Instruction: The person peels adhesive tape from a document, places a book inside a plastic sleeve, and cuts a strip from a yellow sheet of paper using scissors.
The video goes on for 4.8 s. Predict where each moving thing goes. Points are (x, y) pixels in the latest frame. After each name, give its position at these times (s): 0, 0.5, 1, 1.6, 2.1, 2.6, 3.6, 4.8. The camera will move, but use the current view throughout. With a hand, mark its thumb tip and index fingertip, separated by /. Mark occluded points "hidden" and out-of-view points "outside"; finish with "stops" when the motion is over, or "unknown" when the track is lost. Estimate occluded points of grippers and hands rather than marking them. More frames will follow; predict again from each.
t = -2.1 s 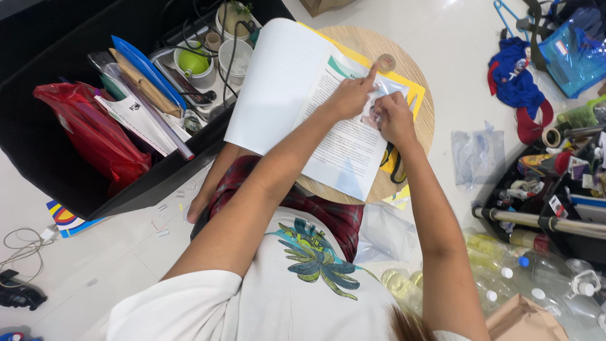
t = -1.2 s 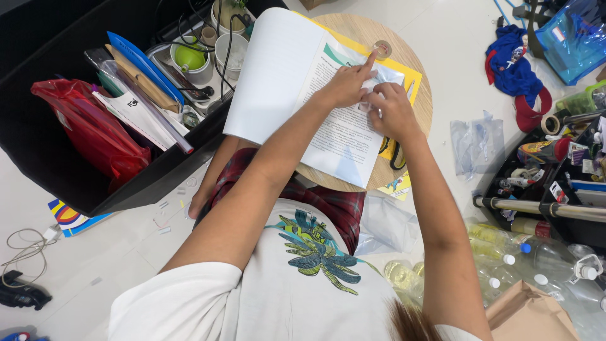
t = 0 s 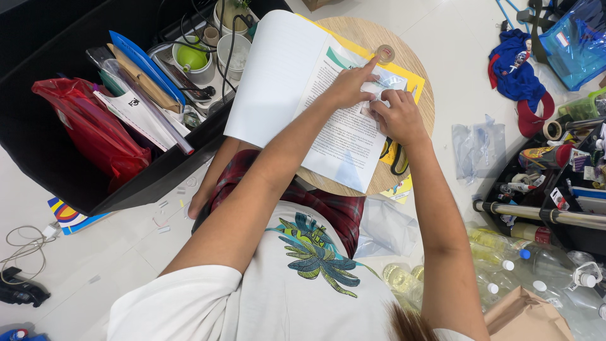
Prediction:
left hand: (373, 99)/(377, 53) (376, 99)/(376, 52) (358, 92)/(379, 51) (348, 120)/(352, 100) (335, 135)/(339, 106) (352, 133)/(350, 97) (352, 113)/(349, 108) (348, 116)/(347, 112)
right hand: (374, 113)/(375, 109) (369, 118)/(366, 113) (358, 128)/(365, 120) (358, 121)/(364, 119) (359, 119)/(363, 115) (352, 124)/(367, 114) (357, 125)/(361, 122) (356, 127)/(360, 122)

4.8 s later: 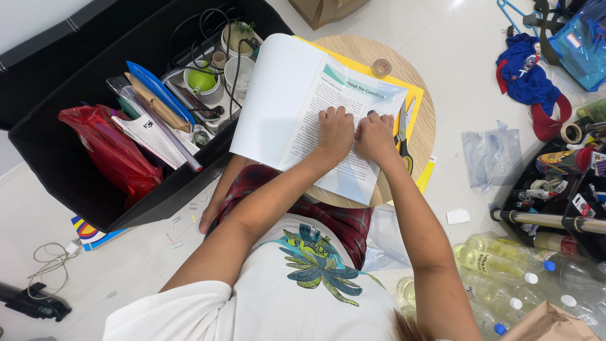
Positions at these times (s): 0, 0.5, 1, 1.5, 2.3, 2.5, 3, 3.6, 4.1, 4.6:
left hand: (349, 128)/(348, 125) (349, 124)/(346, 122) (347, 123)/(348, 119) (347, 127)/(347, 127) (349, 131)/(347, 126) (346, 125)/(347, 124) (346, 133)/(347, 131) (351, 133)/(347, 124) (343, 135)/(346, 128) (355, 139)/(347, 122)

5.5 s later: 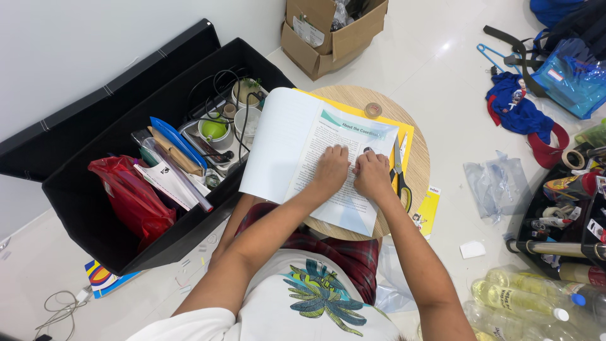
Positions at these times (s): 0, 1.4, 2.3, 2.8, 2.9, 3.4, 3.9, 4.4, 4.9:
small piece of clear adhesive tape: hidden (350, 156) (349, 161) (352, 163) (353, 163) (355, 162) (356, 161) (356, 161) (363, 161)
right hand: (357, 171)/(360, 168) (355, 171)/(350, 158) (352, 164)/(350, 162) (355, 166)/(354, 166) (356, 167)/(355, 166) (360, 166)/(359, 164) (364, 166)/(363, 166) (366, 166)/(365, 164) (371, 158)/(371, 163)

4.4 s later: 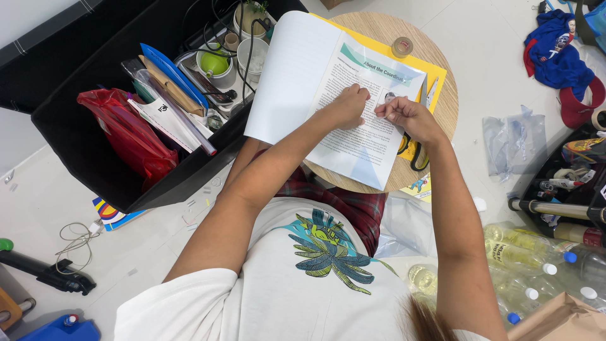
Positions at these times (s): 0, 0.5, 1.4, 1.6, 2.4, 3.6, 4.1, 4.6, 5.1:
left hand: (362, 125)/(366, 98) (361, 123)/(366, 96) (389, 122)/(385, 114) (384, 113)/(384, 114) (378, 105)/(377, 100) (378, 120)/(375, 111) (338, 113)/(361, 107) (347, 123)/(347, 104) (351, 115)/(349, 110)
right hand: (388, 118)/(387, 115) (395, 109)/(394, 115) (393, 98)/(396, 85) (400, 112)/(387, 96) (386, 110)/(380, 103) (382, 120)/(380, 115) (353, 140)/(365, 139) (361, 133)/(372, 133) (360, 132)/(368, 133)

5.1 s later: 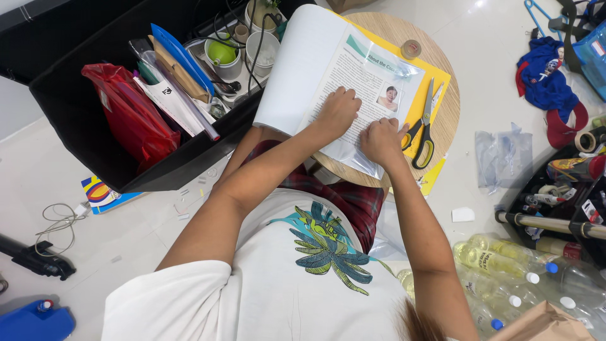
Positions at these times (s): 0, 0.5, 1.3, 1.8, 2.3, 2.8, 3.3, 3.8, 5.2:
left hand: (356, 115)/(355, 111) (355, 111)/(355, 109) (350, 113)/(352, 112) (353, 117)/(353, 113) (354, 119)/(353, 117) (350, 121)/(352, 117) (348, 124)/(349, 124) (349, 121)/(352, 119) (353, 127)/(353, 116)

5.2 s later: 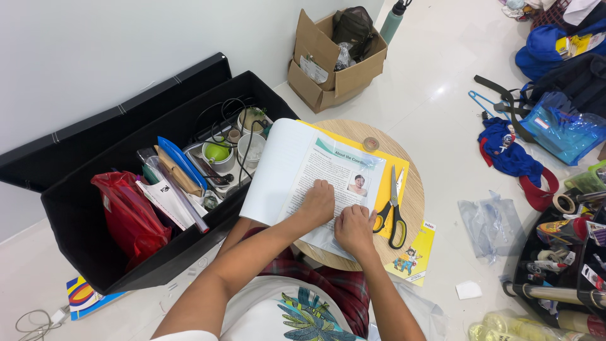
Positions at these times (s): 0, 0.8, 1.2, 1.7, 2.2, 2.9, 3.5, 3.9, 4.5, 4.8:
right hand: (338, 219)/(344, 217) (338, 219)/(344, 220) (339, 221)/(344, 219) (340, 222)/(345, 221) (338, 225)/(344, 223) (339, 224)/(344, 224) (339, 224)/(345, 223) (339, 223)/(344, 223) (338, 220)/(345, 220) (331, 213)/(335, 198)

